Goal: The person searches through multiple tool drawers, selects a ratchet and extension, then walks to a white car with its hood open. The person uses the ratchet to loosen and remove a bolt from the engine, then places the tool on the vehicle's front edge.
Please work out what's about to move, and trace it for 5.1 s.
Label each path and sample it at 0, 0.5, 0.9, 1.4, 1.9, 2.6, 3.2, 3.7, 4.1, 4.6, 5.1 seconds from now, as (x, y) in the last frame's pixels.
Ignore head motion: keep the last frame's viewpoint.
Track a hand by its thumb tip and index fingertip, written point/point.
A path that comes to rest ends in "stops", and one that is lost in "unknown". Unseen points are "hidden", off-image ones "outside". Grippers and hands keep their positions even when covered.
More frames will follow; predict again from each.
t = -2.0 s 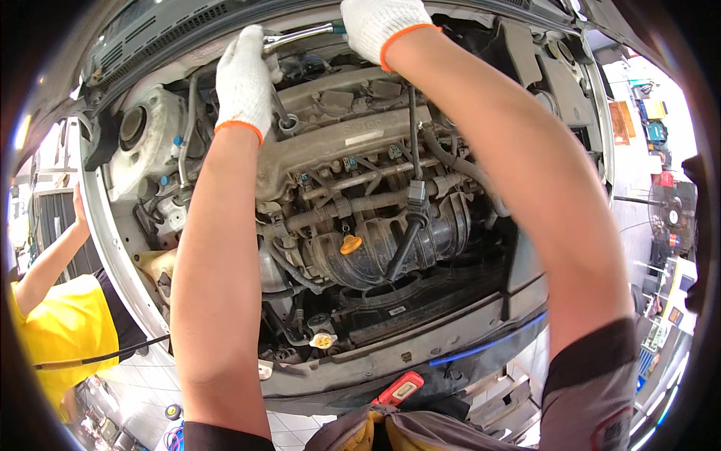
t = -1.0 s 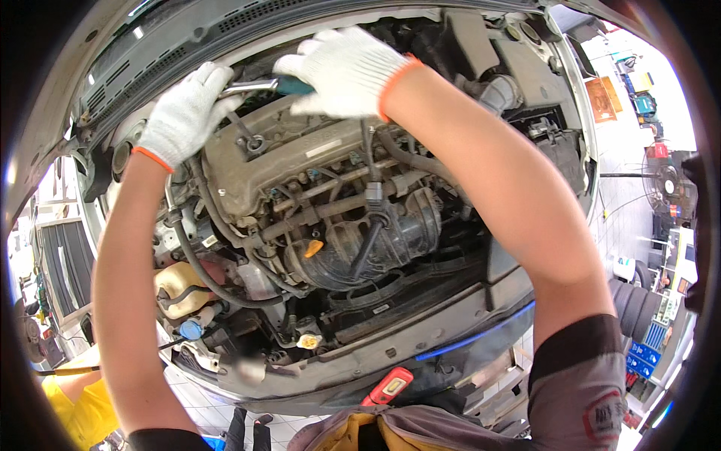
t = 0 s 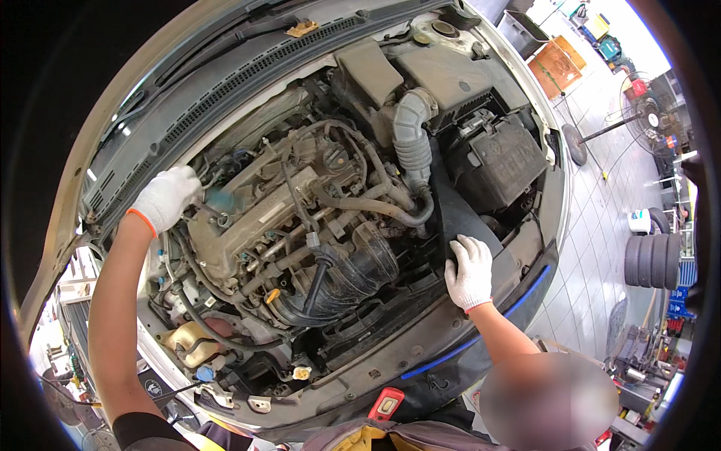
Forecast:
ratchet wrench with teal handle: (210, 194) (207, 183) (203, 167) (205, 191) (193, 179) (157, 171) (439, 387) (428, 383) stops
left hand: (199, 195)/(191, 188) (185, 200)/(185, 196) (180, 199)/(185, 197) (188, 200)/(189, 195) (196, 200)/(195, 187) (204, 191)/(203, 191) (202, 191)/(199, 180) (210, 189)/(201, 186) (204, 267)/(190, 255) (267, 387)/(257, 382) (265, 387)/(260, 385)
right hand: (454, 263)/(456, 243) (453, 262)/(455, 243) (452, 261)/(456, 242) (454, 261)/(457, 242) (209, 184)/(195, 166) (165, 174)/(164, 170) (436, 387)/(435, 383) (414, 386)/(417, 380) (178, 199)/(193, 189) (197, 201)/(201, 186) (195, 195)/(202, 183)

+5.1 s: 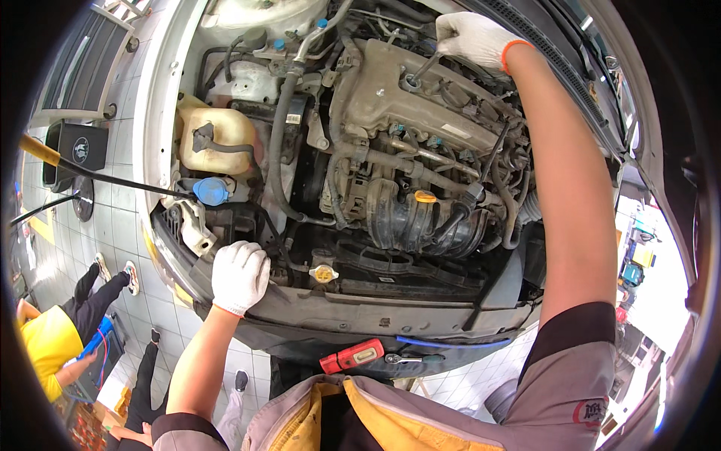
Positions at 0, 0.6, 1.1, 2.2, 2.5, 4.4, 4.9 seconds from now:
right hand: (437, 43)/(448, 45) (440, 49)/(448, 43) (448, 44)/(454, 46) (441, 46)/(443, 41) (453, 50)/(458, 48) (450, 43)/(453, 35) (440, 47)/(438, 42)

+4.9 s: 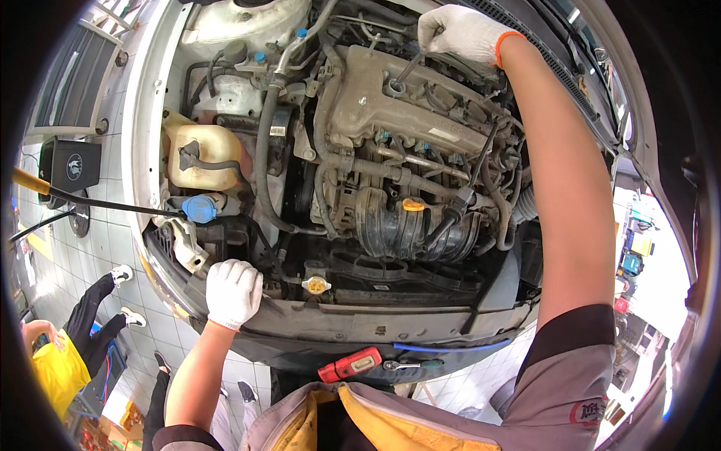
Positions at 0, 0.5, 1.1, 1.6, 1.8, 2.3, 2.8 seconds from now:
right hand: (421, 51)/(419, 45) (432, 43)/(437, 41) (433, 48)/(426, 33) (432, 45)/(436, 37) (421, 39)/(422, 33) (402, 46)/(428, 49) (432, 30)/(442, 30)

